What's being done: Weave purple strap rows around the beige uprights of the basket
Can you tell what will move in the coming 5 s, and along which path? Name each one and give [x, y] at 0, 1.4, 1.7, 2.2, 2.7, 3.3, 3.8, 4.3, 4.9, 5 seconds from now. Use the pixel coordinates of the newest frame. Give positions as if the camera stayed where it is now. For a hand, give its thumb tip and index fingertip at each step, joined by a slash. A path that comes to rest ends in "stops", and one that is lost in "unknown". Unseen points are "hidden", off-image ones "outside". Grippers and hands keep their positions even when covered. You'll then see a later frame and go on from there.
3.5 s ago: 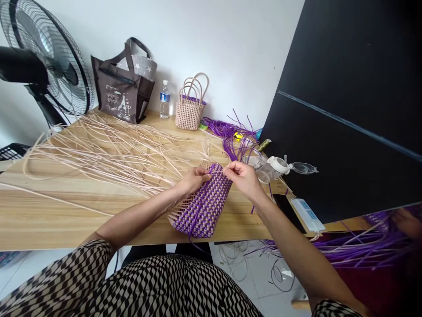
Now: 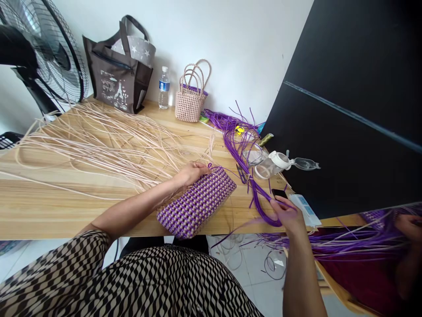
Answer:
purple weaving strap: [228, 236] [241, 214] [242, 214] [243, 214] [242, 216] [238, 217] [236, 217] [234, 221] [229, 240] [239, 224]
right hand: [273, 197]/[278, 197] [225, 170]/[226, 173] [221, 170]/[221, 172] [226, 173]/[223, 174] [215, 170]/[213, 170] unknown

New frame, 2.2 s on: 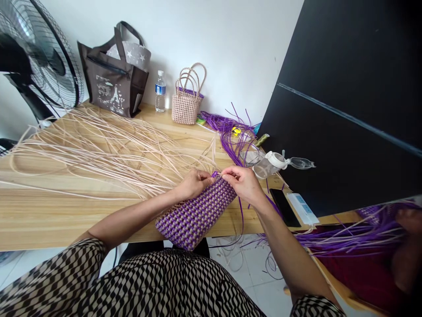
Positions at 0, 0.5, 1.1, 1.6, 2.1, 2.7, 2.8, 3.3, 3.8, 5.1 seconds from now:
purple weaving strap: [241, 216] [239, 216] [234, 217] [236, 216] [237, 223] [233, 243] [240, 225] [235, 222] stops
left hand: [217, 180]/[211, 189] [217, 180]/[211, 189] [215, 183]/[209, 190] [214, 183]/[212, 186] [205, 178]/[208, 182] [217, 177]/[204, 186] [219, 178]/[206, 188] [222, 183]/[212, 191] [219, 176]/[209, 188] [219, 177]/[209, 191]
right hand: [223, 175]/[220, 176] [212, 172]/[211, 172] unknown

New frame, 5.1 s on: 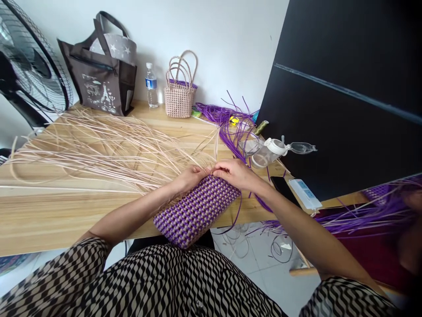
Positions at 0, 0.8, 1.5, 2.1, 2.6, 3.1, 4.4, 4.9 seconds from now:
purple and beige woven basket: [196, 209] [197, 206] [192, 200] [186, 176] [183, 154] [179, 151] [180, 154] [180, 154]
purple weaving strap: [239, 211] [207, 207] stops
left hand: [215, 168]/[206, 183] [208, 166]/[206, 182] [165, 182]/[164, 186] [171, 199]/[154, 166] [172, 171]/[146, 145] [162, 163]/[142, 141] [165, 167]/[146, 147] [166, 168]/[144, 146]
right hand: [214, 169]/[215, 175] [236, 174]/[230, 171] [230, 175]/[219, 171] [219, 164]/[214, 161] unknown

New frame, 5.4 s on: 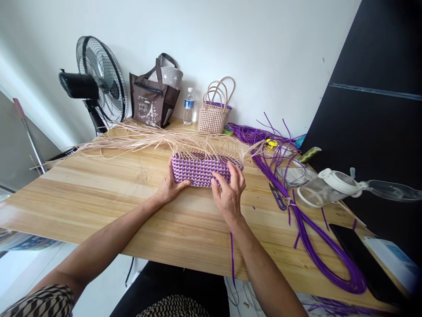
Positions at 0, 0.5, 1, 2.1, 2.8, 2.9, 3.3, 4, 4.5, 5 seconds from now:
right hand: [214, 180]/[213, 174] [207, 182]/[206, 172] [203, 181]/[202, 171] [207, 182]/[203, 175] [211, 181]/[208, 178] [211, 180]/[208, 178] [215, 180]/[212, 177] [222, 179]/[219, 177] [229, 177]/[226, 175] [232, 177]/[231, 172]

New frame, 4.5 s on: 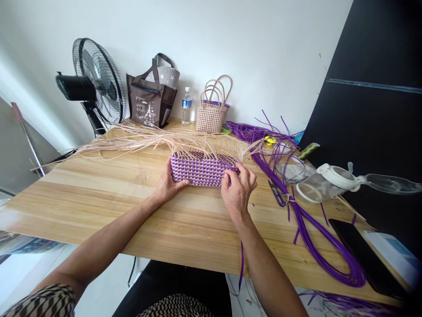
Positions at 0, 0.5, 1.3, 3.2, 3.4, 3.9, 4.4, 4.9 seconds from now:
left hand: [190, 183]/[173, 155] [189, 183]/[172, 156] [189, 183]/[172, 155] [182, 174]/[168, 154] [183, 175]/[170, 153] [183, 175]/[170, 155] [182, 174]/[165, 154] [180, 172]/[166, 156]
right hand: [227, 175]/[224, 173] [231, 174]/[229, 170] [241, 171]/[236, 169] [239, 169]/[238, 159] [243, 168]/[241, 161] [223, 177]/[237, 159] [216, 178]/[229, 163] [219, 176]/[228, 166]

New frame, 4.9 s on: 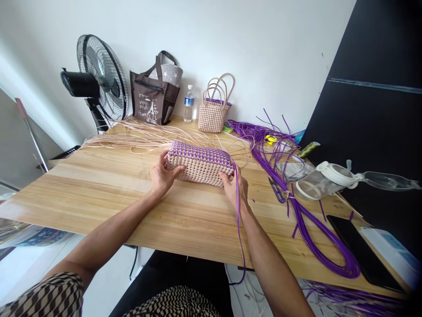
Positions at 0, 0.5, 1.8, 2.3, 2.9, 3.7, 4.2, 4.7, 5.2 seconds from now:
purple and beige woven basket: [200, 164] [200, 164] [211, 158] [211, 157] [208, 175] [214, 196] [237, 205] [237, 207] [236, 208]
left hand: [183, 167]/[170, 152] [181, 165]/[168, 152] [177, 163]/[178, 154] [176, 163]/[178, 156] [168, 157]/[173, 161] [181, 171]/[184, 186] [181, 210]/[187, 214] [244, 179]/[237, 182] [241, 183]/[240, 187]
right hand: [221, 172]/[230, 162] [226, 170]/[232, 164] [233, 168]/[237, 160] [249, 166]/[240, 163] [252, 167]/[243, 168] [259, 168]/[251, 169] [288, 161]/[284, 160] [261, 176]/[255, 178] [266, 174]/[262, 179]

